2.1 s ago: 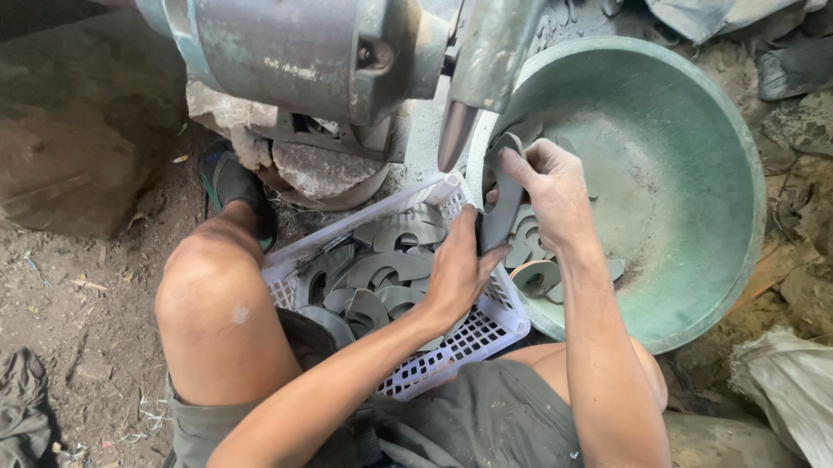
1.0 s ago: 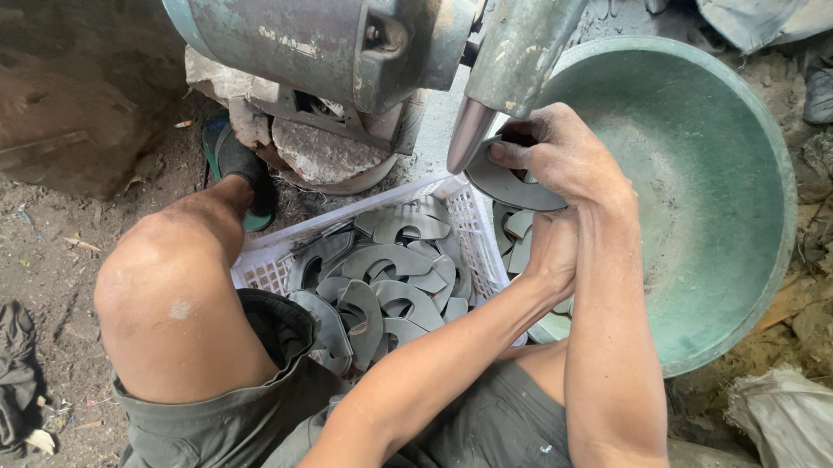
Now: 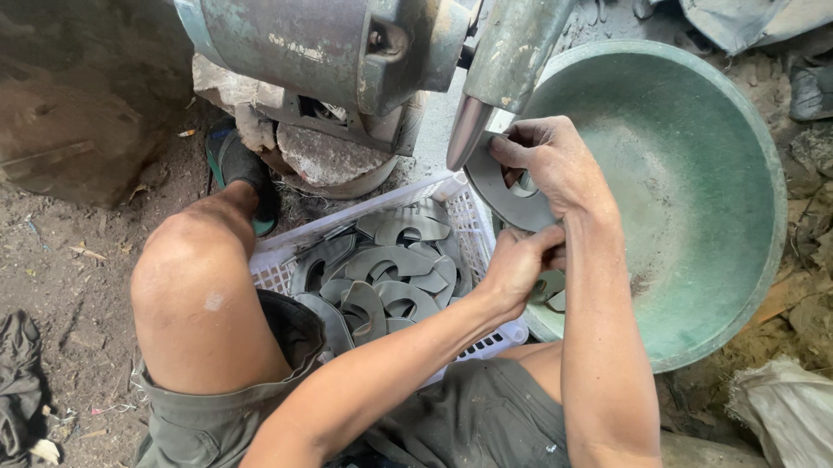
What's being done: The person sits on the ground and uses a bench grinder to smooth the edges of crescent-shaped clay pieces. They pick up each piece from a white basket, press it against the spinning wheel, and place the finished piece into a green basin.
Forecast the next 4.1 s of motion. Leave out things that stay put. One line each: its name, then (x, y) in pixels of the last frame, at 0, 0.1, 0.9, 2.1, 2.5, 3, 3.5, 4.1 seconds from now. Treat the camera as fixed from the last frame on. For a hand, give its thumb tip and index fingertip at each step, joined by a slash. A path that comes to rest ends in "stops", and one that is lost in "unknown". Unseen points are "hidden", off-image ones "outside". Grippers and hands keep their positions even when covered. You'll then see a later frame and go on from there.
gray crescent-shaped piece: (492, 191) (485, 194) (472, 196) (483, 156) (485, 147) (482, 156) (479, 186) (493, 196)
left hand: (563, 229)/(573, 244) (549, 235)/(563, 248) (505, 244)/(506, 271) (490, 199)/(486, 218) (489, 190)/(480, 209) (485, 202)/(481, 219) (502, 234)/(505, 242) (560, 236)/(568, 256)
right hand: (489, 142)/(486, 149) (486, 143)/(483, 152) (495, 134)/(485, 146) (536, 92)/(513, 118) (541, 91)/(518, 111) (532, 104)/(510, 127) (510, 121)/(496, 142) (491, 143)/(486, 152)

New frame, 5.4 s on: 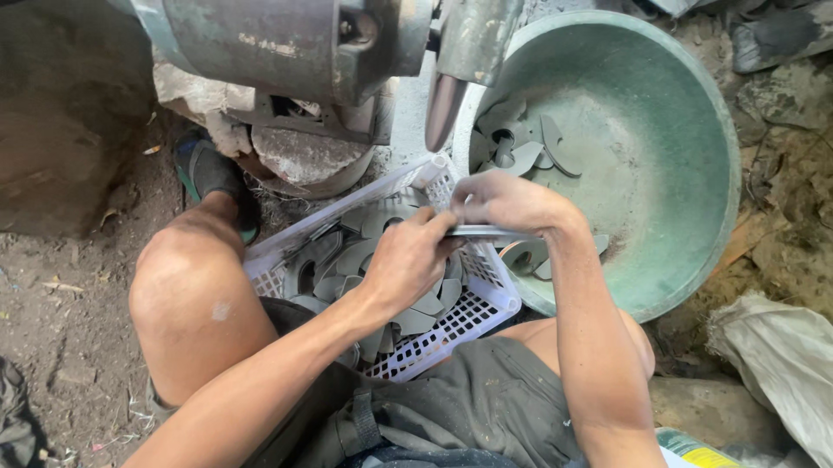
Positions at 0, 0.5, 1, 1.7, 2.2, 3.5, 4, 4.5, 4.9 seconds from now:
gray crescent-shaped piece: (479, 231) (473, 156) (454, 145) (448, 143) (447, 142) hidden hidden hidden hidden
gray crescent piece with orange edge stripe: hidden hidden hidden hidden hidden (513, 218) (460, 176) (450, 182) (446, 180)
left hand: (459, 240)/(452, 225) (462, 222)/(464, 212) (447, 177)/(459, 179) (442, 175)/(454, 175) (442, 173)/(454, 175) (437, 245)/(430, 238) (476, 208)/(484, 221) (471, 201)/(482, 215) (468, 198)/(481, 209)
right hand: (459, 212)/(456, 212) (506, 133)/(498, 122) (474, 130)/(473, 119) (468, 128)/(469, 117) (466, 125)/(467, 116) (503, 195)/(508, 184) (481, 246)/(489, 219) (469, 139)/(454, 140) (457, 135)/(447, 139)

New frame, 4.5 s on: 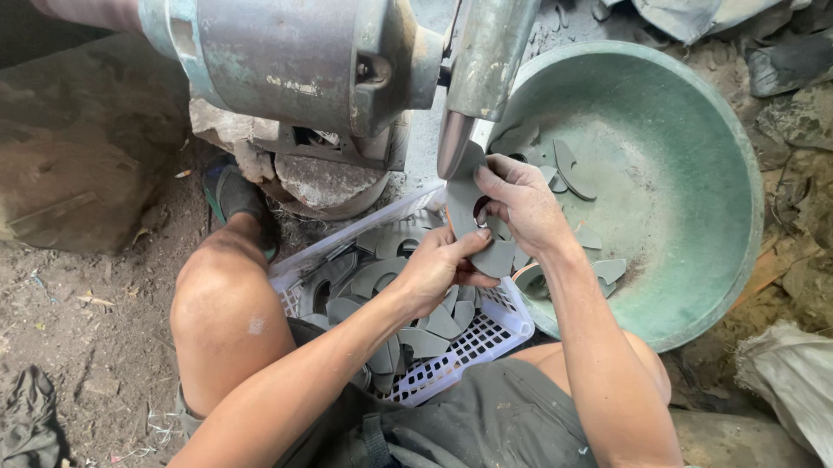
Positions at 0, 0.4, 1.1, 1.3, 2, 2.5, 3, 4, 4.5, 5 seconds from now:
gray crescent piece with orange edge stripe: (462, 211) (458, 209) (462, 193) (463, 188) (467, 182) (457, 207) (460, 230) (489, 211) (483, 214) (472, 196)
left hand: (483, 229)/(494, 243) (480, 227)/(493, 237) (482, 209)/(493, 217) (484, 201)/(495, 212) (487, 195)/(495, 201) (479, 222)/(487, 229) (473, 271)/(474, 272) (499, 263)/(478, 246) (510, 253)/(493, 245) (483, 213)/(497, 221)
right hand: (481, 170)/(466, 171) (469, 166)/(460, 169) (474, 143)/(464, 148) (478, 135)/(467, 140) (480, 129)/(468, 133) (470, 162)/(460, 166) (474, 203)/(461, 213) (502, 179)/(476, 181) (491, 179)/(467, 192) (485, 152)/(474, 146)

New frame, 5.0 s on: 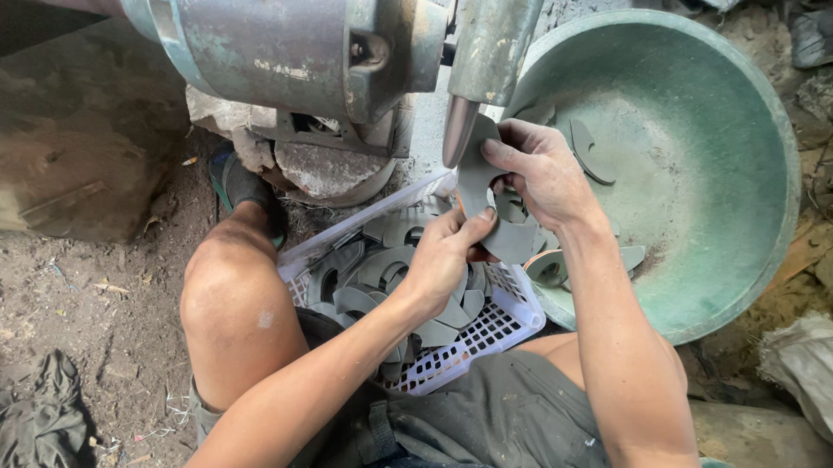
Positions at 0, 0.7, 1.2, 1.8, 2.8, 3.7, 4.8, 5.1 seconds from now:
gray crescent piece with orange edge stripe: (475, 191) (470, 179) (469, 210) (496, 187) (497, 176) (531, 202) (534, 185) (524, 188)
left hand: (485, 210)/(501, 218) (482, 195)/(497, 201) (476, 237)/(490, 230) (474, 228)/(487, 226) (472, 204)/(483, 204) (548, 245)/(552, 232) (550, 230)/(548, 212) (525, 239)/(532, 230)
right hand: (489, 144)/(478, 137) (483, 129)/(472, 124) (508, 153)/(485, 161) (492, 153)/(480, 141) (489, 129)/(480, 116) (497, 157)/(479, 153) (488, 144)/(479, 137) (498, 134)/(484, 141)

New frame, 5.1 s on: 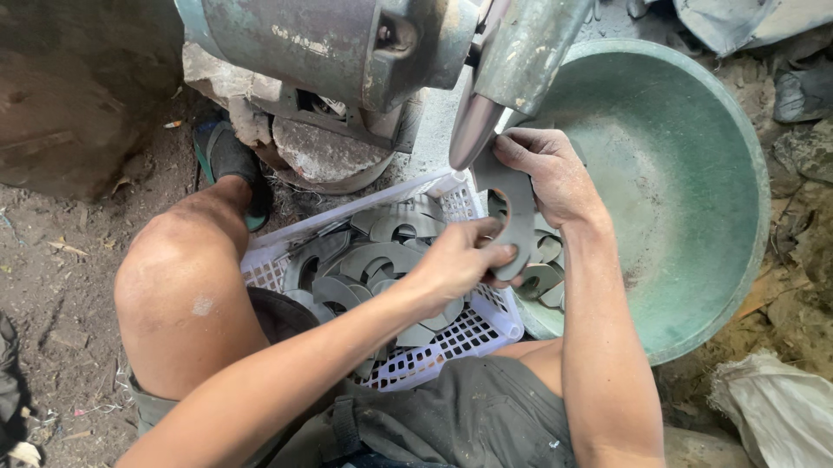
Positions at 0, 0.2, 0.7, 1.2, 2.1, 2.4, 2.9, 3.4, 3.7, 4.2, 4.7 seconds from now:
gray crescent piece with orange edge stripe: (518, 198) (500, 197) (500, 187) (483, 221) (516, 198) (514, 196) (514, 193) (508, 195) (501, 202) (493, 191) (508, 194)
left hand: (513, 248)/(520, 240) (479, 241)/(486, 241) (474, 226)/(482, 219) (463, 210)/(480, 229) (511, 233)/(517, 246) (509, 230)/(515, 239) (509, 222)/(519, 234) (504, 229)/(514, 240) (485, 252)/(476, 243) (496, 241)/(484, 205) (574, 209)/(579, 202)
right hand: (499, 140)/(484, 145) (499, 138)/(482, 143) (506, 125)/(489, 123) (508, 241)/(492, 210) (496, 140)/(482, 147) (491, 134)/(477, 141) (488, 124)/(473, 127) (481, 130)/(470, 141) (503, 174)/(489, 174) (518, 160)/(503, 158) (503, 158)/(497, 148)

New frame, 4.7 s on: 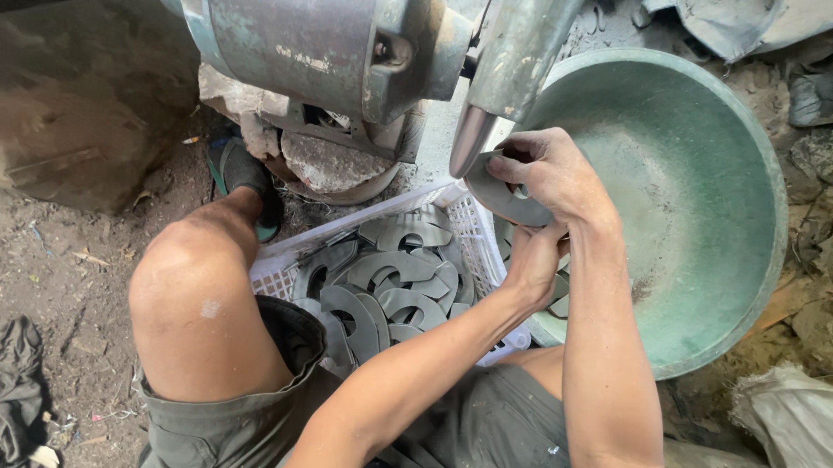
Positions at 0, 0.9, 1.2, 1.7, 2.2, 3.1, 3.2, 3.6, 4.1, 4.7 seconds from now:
gray crescent piece with orange edge stripe: (500, 200) (499, 192) (491, 200) (472, 213) (470, 190) (487, 162) (488, 157) (487, 161) (477, 204) (496, 205)
left hand: (567, 215)/(572, 208) (571, 221)/(578, 224) (562, 231)/(572, 235) (507, 249)/(517, 264) (491, 239)/(493, 257) (492, 203)/(485, 223) (492, 200)/(484, 219) (492, 206)/(490, 222) (512, 251)/(513, 257) (569, 235)/(575, 247)
right hand: (492, 164)/(487, 155) (483, 148)/(481, 139) (483, 152)/(483, 160) (479, 143)/(476, 162) (501, 134)/(489, 150) (536, 106)/(512, 128) (539, 103)/(516, 125) (536, 108)/(513, 132) (495, 141)/(483, 160) (490, 155)/(482, 163)

